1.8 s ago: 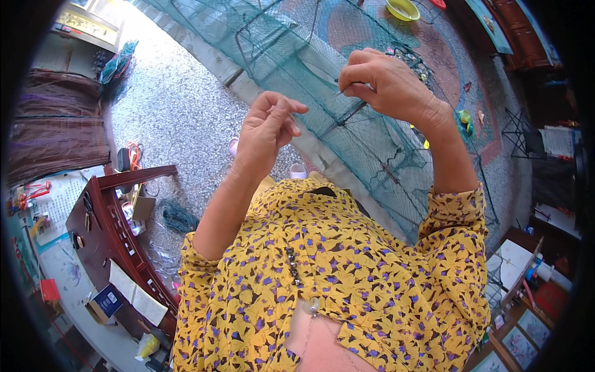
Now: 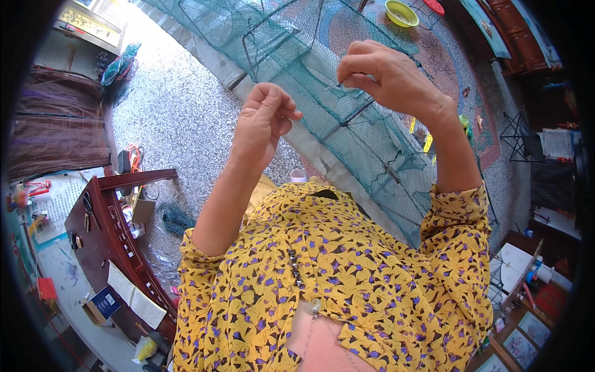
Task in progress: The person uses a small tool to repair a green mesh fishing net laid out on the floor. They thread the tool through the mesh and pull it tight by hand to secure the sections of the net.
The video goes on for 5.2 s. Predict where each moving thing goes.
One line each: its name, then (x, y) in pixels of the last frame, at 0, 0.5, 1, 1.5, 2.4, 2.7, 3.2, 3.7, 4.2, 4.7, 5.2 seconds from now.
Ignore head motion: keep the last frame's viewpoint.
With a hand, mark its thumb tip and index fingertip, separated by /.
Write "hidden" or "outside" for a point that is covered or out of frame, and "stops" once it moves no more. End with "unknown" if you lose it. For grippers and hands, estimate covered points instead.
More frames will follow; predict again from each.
slim dark netting needle: (351, 82) (332, 90) (313, 99) (322, 42) (340, 76) (332, 78) (346, 57) (374, 17) (336, 52) (317, 71) hidden
left hand: (271, 89)/(278, 96) (282, 99)/(288, 107) (280, 104)/(284, 108) (316, 105)/(316, 102) (274, 90)/(281, 97) (273, 94)/(279, 100) (296, 97)/(291, 86) (278, 71)/(286, 77) (263, 83)/(269, 88) (265, 93)/(269, 97) (308, 99)/(297, 81)
right hand: (347, 78)/(348, 76) (333, 90)/(332, 86) (305, 109)/(308, 101) outside (330, 81)/(330, 77) (317, 87)/(316, 79) (265, 89)/(268, 86) outside (329, 74)/(328, 72) (303, 86)/(299, 76) (254, 86)/(259, 84)

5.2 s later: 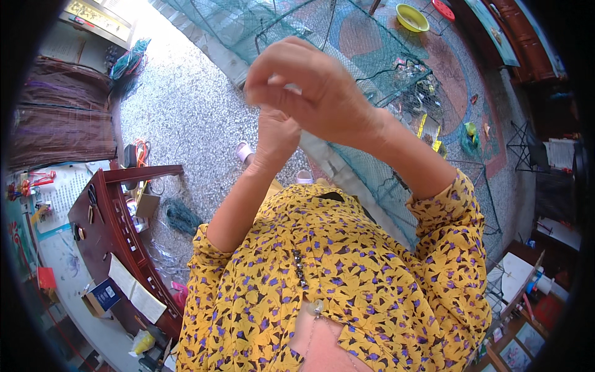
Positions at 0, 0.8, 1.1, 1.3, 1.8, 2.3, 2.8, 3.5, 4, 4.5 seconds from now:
long green mesh fishing net trap: (367, 102) (367, 102) (367, 102) (367, 102) (367, 102) (367, 102) (367, 102) (367, 102) (367, 102) (417, 167)
slim dark netting needle: hidden hidden (435, 85) (433, 147) (415, 197) (428, 193) (427, 192) (424, 191) (428, 213) (363, 217)
left hand: (313, 104)/(304, 86) (301, 51)/(306, 59) (352, 49)/(350, 57) (392, 76)/(386, 81) (427, 157)/(420, 160) (434, 176)/(430, 176) (400, 191)/(411, 190) (414, 173)/(414, 177) (427, 177)/(430, 179) (428, 112)/(427, 113)
right hand: (261, 92)/(266, 89) (379, 9)/(380, 9) (415, 79)/(412, 71) (418, 140)/(420, 129) (408, 192)/(416, 195) (426, 193)/(429, 195) (407, 182)/(412, 183) (422, 188)/(420, 190) (425, 198)/(429, 218) (365, 201)/(374, 229)

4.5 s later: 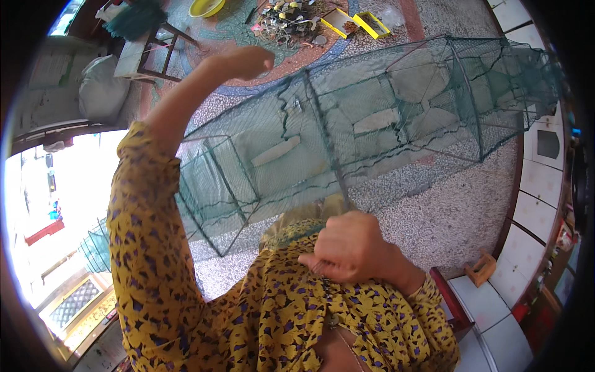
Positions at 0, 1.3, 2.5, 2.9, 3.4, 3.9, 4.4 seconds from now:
long green mesh fishing net trap: (311, 144) (308, 148) (246, 149) (234, 153) (257, 196) stops
slim dark netting needle: (318, 267) (295, 275) (385, 93) (373, 84) (332, 121) (292, 132) (283, 135)
small silver metal weight: hidden hidden (244, 186) (233, 189) (223, 210) (261, 173) (273, 163)
left hand: (265, 67)/(268, 66) (271, 87)/(274, 85) (265, 192)/(266, 192) (231, 186)/(228, 185) (220, 210)/(224, 202) (267, 170)/(265, 166) (270, 158)/(271, 154)
right hand: (306, 259)/(337, 257) (290, 271)/(307, 264) (361, 87)/(387, 102) (356, 85)/(382, 100) (308, 127)/(330, 127) (275, 143)/(290, 133) (266, 146)/(282, 134)

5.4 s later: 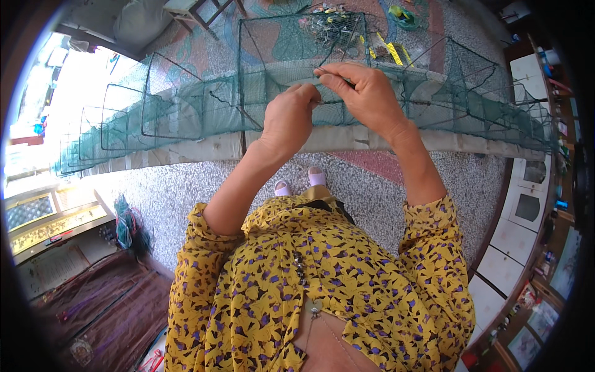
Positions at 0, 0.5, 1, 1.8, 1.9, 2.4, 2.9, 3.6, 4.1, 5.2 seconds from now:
slim dark netting needle: (342, 80) (386, 93) (357, 78) (366, 67) (367, 66) (352, 128) (347, 104) (348, 90) (397, 77) (412, 149)
small silver metal weight: (317, 103) (322, 103) (322, 101) (330, 102) (331, 103) (332, 104) hidden hidden (341, 104) (349, 109)
left hand: (309, 103)/(315, 97) (313, 104)/(318, 98) (318, 103)/(318, 99) (325, 109)/(327, 104) (324, 106)/(325, 103) (326, 96)/(324, 95) (333, 95)/(331, 95) (324, 97)/(322, 103) (335, 101)/(334, 98) (340, 110)/(343, 106)
right hand: (326, 76)/(322, 70) (397, 59)/(376, 57) (345, 36)/(317, 39) (334, 81)/(318, 63) (359, 85)/(350, 70) (342, 126)/(347, 124) (340, 108)/(348, 95) (356, 70)/(361, 72) (391, 68)/(387, 73) (367, 128)/(372, 124)

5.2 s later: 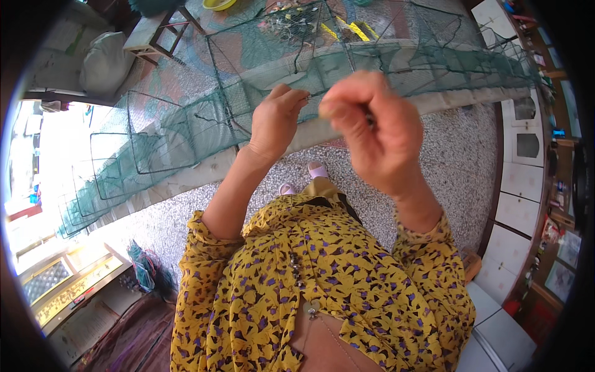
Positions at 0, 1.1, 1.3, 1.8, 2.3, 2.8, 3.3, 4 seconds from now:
slim dark netting needle: (368, 117) outside outside (287, 87) (286, 101) (285, 117) (265, 62) outside
small silver metal weight: (310, 97) (290, 105) stops
left hand: (303, 101)/(306, 96) (293, 125)/(295, 127) (277, 129)/(284, 126) (258, 138)/(265, 132) (261, 139)/(268, 134) (267, 142)/(273, 140) (280, 101)/(280, 98) (276, 109)/(276, 103)
right hand: (310, 111)/(316, 104) outside outside (289, 80)/(291, 80) (291, 100)/(287, 107) (288, 119)/(284, 115) (241, 42)/(240, 54) outside

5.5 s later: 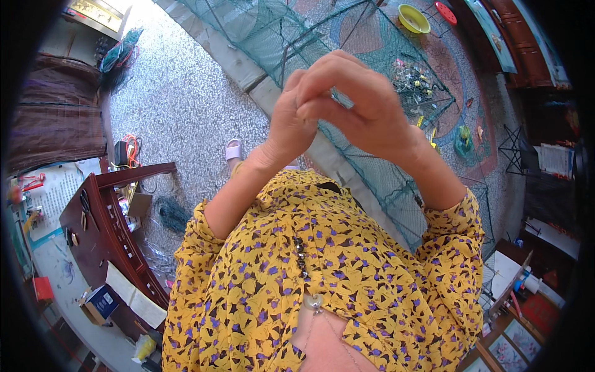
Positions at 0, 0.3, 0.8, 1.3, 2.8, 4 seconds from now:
slim dark netting needle: hidden (385, 52) (476, 75) (350, 85) hidden (358, 80)
left hand: (325, 105)/(329, 84) (327, 95)/(336, 90) (336, 101)/(344, 95) (298, 90)/(305, 93) (331, 90)/(339, 84) (300, 88)/(306, 92)
right hand: (305, 109)/(310, 99) (404, 45)/(394, 30) unknown

